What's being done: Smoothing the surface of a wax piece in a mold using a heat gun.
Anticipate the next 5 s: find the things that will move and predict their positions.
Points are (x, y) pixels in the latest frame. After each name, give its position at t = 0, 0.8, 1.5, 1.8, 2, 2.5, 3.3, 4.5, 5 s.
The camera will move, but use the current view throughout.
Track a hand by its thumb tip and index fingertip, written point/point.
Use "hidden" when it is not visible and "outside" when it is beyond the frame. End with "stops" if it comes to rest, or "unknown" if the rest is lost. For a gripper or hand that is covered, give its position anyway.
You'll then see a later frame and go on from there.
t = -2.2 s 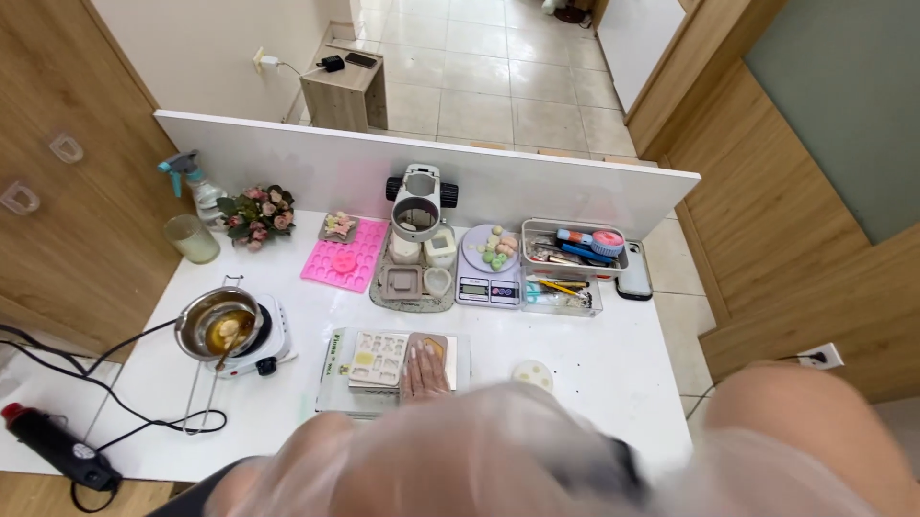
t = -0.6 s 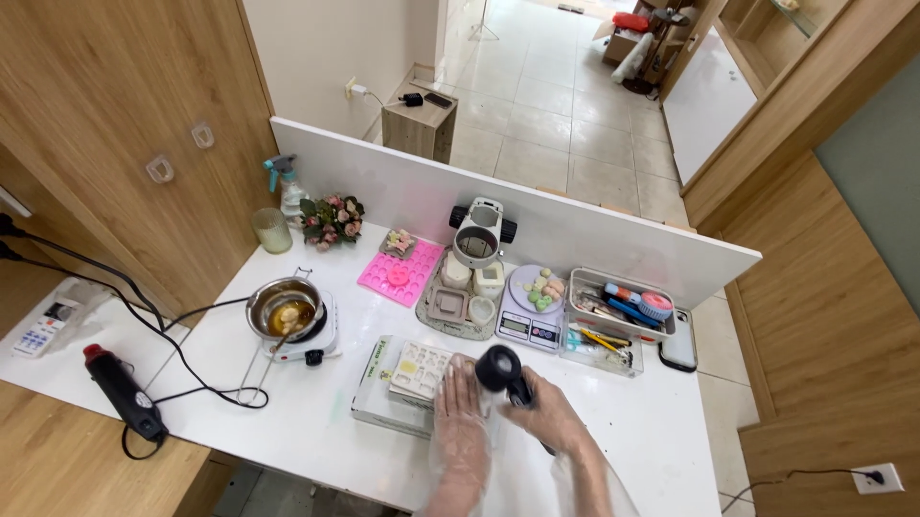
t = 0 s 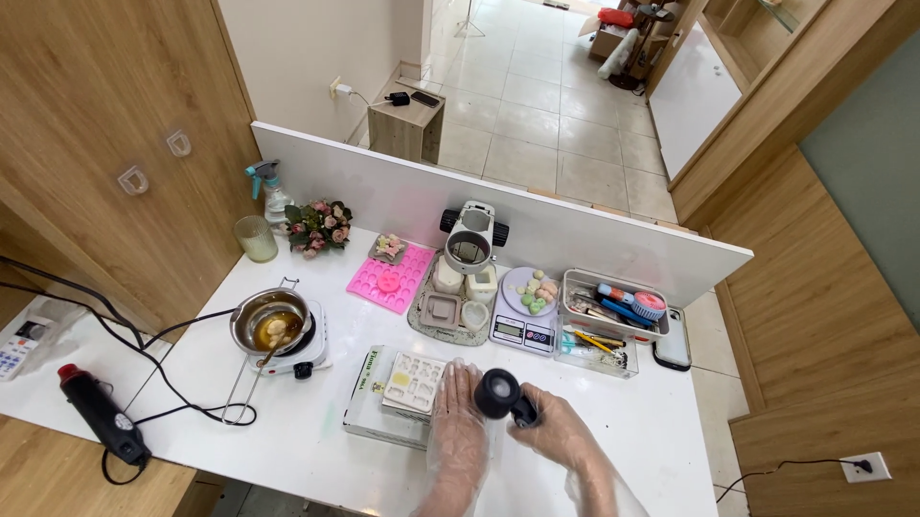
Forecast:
black handheld blower: (509, 401) (539, 351) (502, 389) (507, 400) (534, 364) (528, 368) (516, 381) (514, 400) (511, 396)
right hand: (512, 426)/(512, 399) (522, 375)/(536, 355) (508, 421)/(509, 398) (516, 428)/(510, 404) (522, 392)/(522, 366) (516, 387)/(519, 362) (507, 401)/(512, 377) (512, 430)/(513, 400) (504, 423)/(508, 396)

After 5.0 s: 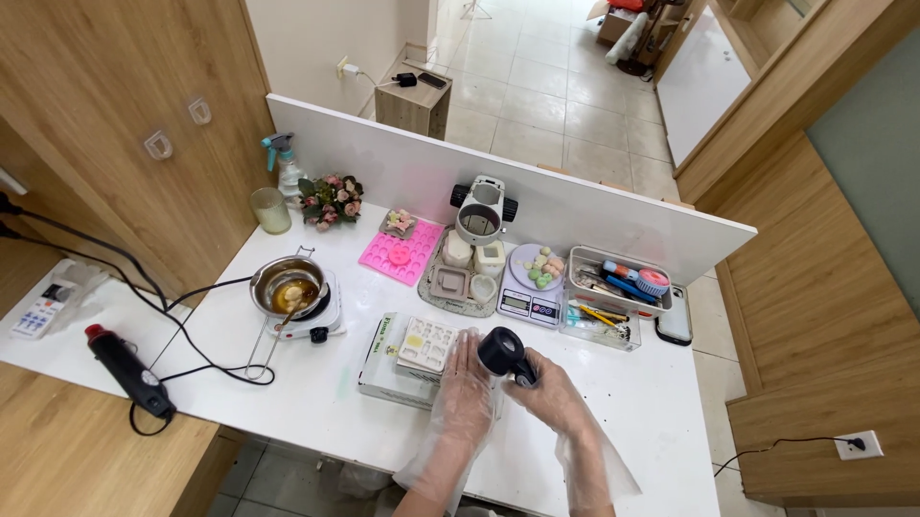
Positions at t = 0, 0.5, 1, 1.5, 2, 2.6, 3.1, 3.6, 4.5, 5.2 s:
left hand: (482, 385)/(480, 342) (469, 415)/(467, 365) (467, 414)/(464, 364) (467, 416)/(463, 367) (461, 419)/(458, 368) (464, 420)/(461, 373) (464, 421)/(463, 370) (470, 411)/(467, 364) (471, 394)/(471, 351) (475, 383)/(474, 337)
right hand: (504, 383)/(509, 360) (508, 380)/(515, 363) (504, 381)/(511, 362) (504, 390)/(509, 369) (504, 389)/(509, 367) (508, 400)/(514, 377) (504, 406)/(508, 381) (504, 403)/(508, 380) (512, 389)/(522, 370) (504, 383)/(517, 362)

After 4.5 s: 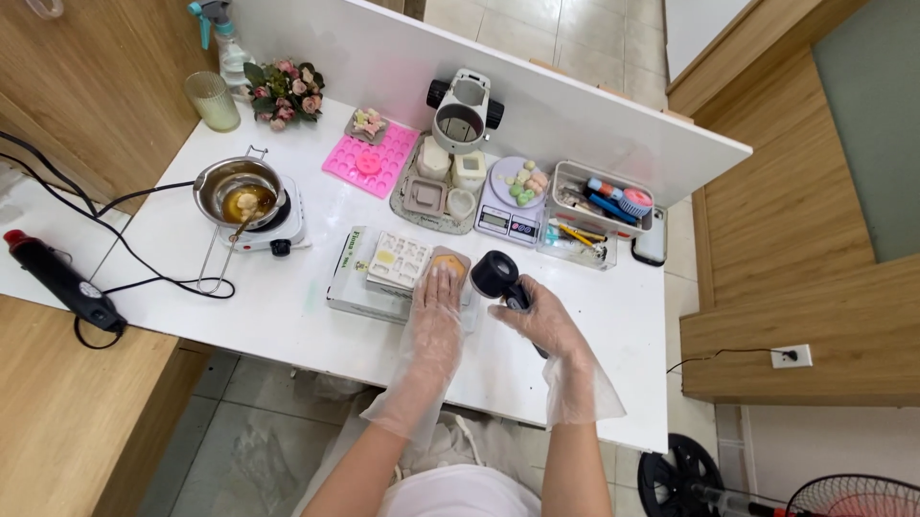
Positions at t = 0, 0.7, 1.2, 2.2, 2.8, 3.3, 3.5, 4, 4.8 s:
black handheld blower: (505, 284) (502, 275) (498, 277) (495, 278) (495, 274) (491, 274) (491, 278) (493, 276) (486, 275)
left hand: (449, 314)/(452, 272) (454, 304)/(456, 257) (454, 298)/(455, 253) (452, 319)/(454, 277) (454, 323)/(450, 279) (455, 310)/(456, 268) (454, 299)/(453, 261) (450, 296)/(452, 257) (448, 319)/(451, 279)
right hand: (492, 312)/(503, 293) (486, 305)/(499, 285) (484, 306)/(496, 287) (480, 301)/(494, 279) stops

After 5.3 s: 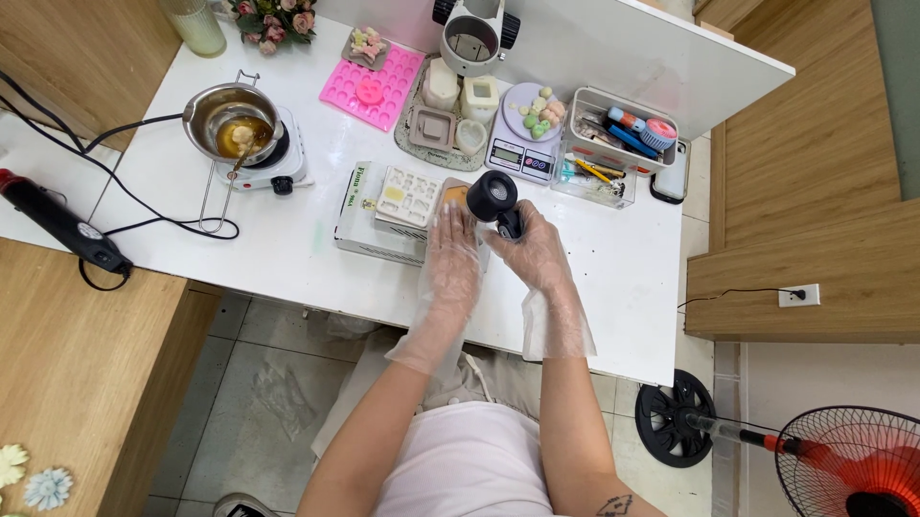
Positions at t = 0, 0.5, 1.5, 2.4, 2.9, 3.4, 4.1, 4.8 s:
black handheld blower: (500, 207) (507, 204) (478, 205) (490, 212) (505, 209) (513, 215) (511, 222) (508, 207)
left hand: (466, 254)/(466, 211) (462, 250)/(464, 207) (478, 251)/(480, 217) (465, 245)/(467, 202) (455, 253)/(464, 207) (473, 258)/(464, 207) (461, 250)/(464, 204) (466, 274)/(454, 220)
right hand: (487, 236)/(505, 223) (491, 235)/(507, 218) (477, 226)/(489, 205) (488, 231)/(497, 218) (498, 226)/(508, 215) (505, 231)/(517, 218) (504, 238)/(513, 224) (496, 228)/(504, 214)

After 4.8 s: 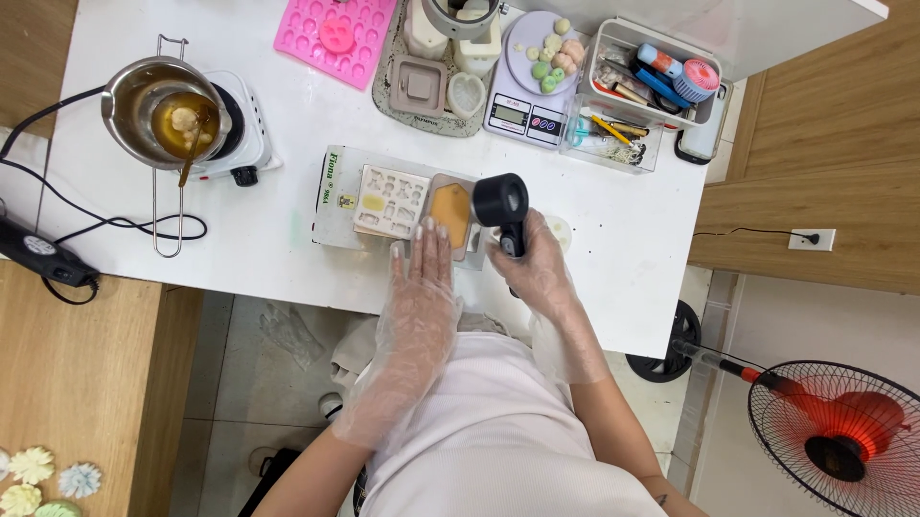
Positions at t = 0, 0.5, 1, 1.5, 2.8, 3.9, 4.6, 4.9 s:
black handheld blower: (506, 215) (480, 227) (511, 221) (569, 255) (643, 252) (613, 249) stops
taupe silicone mold with orange wax: (448, 217) (448, 217) (448, 217) (448, 217) (448, 217) (432, 218) (579, 181) (660, 137)
left hand: (455, 293)/(442, 232) (451, 256)/(456, 208) (454, 254)/(461, 203) (452, 246)/(462, 196) (475, 274)/(470, 210) (423, 247)/(424, 262) (541, 200)/(541, 210) (598, 145)/(594, 172)
right hand: (490, 244)/(501, 222) (487, 256)/(489, 222) (504, 249)/(515, 216) (538, 255)/(534, 233) (609, 260)/(605, 248) (565, 248)/(617, 239) (642, 151)/(586, 167) (761, 110)/(709, 118)

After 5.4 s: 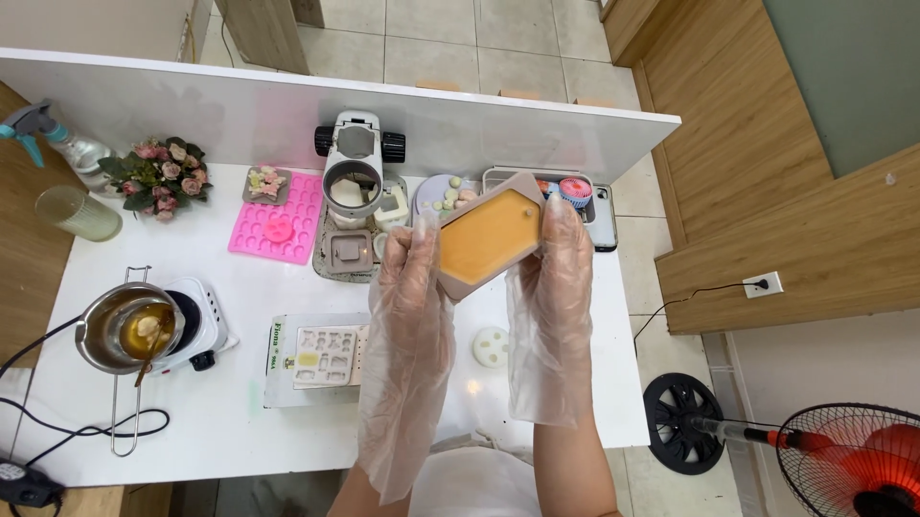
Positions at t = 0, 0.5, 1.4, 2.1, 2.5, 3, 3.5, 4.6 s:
taupe silicone mold with orange wax: (489, 237) (482, 240) (474, 247) (494, 262) (498, 267) (501, 300) (474, 294) (469, 310)
left hand: (415, 233)/(427, 250) (408, 232)/(424, 248) (406, 254)/(413, 272) (421, 228)/(438, 242) (420, 231)/(466, 249) (450, 250)/(463, 255) (451, 288)/(465, 309) (426, 266)/(455, 263)
right hand: (560, 203)/(524, 196) (559, 204)/(521, 193) (565, 216)/(504, 221) (560, 225)/(534, 240) (567, 220)/(533, 228) (556, 228)/(539, 250) (516, 241)/(498, 246) (510, 252)/(495, 266)

